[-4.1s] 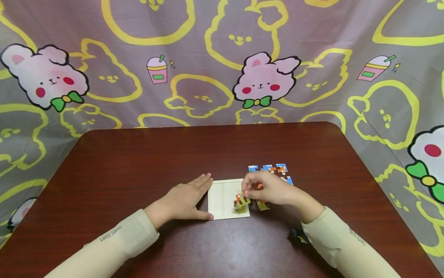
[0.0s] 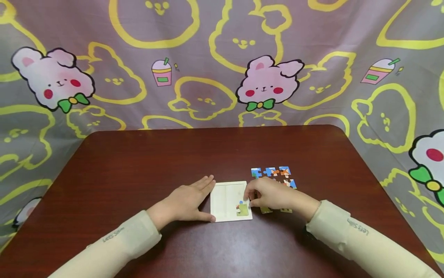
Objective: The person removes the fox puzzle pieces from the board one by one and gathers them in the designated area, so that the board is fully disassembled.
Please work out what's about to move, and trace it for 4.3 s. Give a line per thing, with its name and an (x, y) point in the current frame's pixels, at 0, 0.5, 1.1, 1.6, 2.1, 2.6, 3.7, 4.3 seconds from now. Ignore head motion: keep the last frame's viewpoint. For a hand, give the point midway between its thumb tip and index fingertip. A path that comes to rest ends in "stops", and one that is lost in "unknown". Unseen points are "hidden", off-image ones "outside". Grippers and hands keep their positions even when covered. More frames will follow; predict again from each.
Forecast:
green corner puzzle piece with blue tab: (242, 209) (242, 210) (242, 210) (242, 209) (243, 210) (249, 202) (282, 192) (300, 197)
right hand: (248, 204) (244, 206) (244, 206) (243, 205) (243, 205) (248, 196) (283, 188) (300, 191)

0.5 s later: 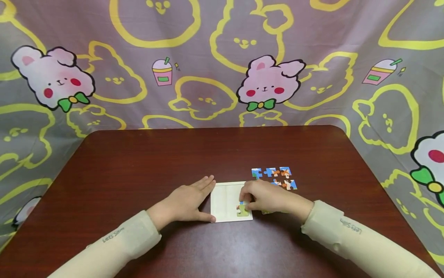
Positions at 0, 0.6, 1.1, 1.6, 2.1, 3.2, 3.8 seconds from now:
green corner puzzle piece with blue tab: (243, 210) (242, 210) (243, 210) (243, 210) (249, 202) (282, 193) (301, 197)
right hand: (244, 206) (244, 207) (243, 206) (243, 205) (248, 197) (283, 188) (300, 191)

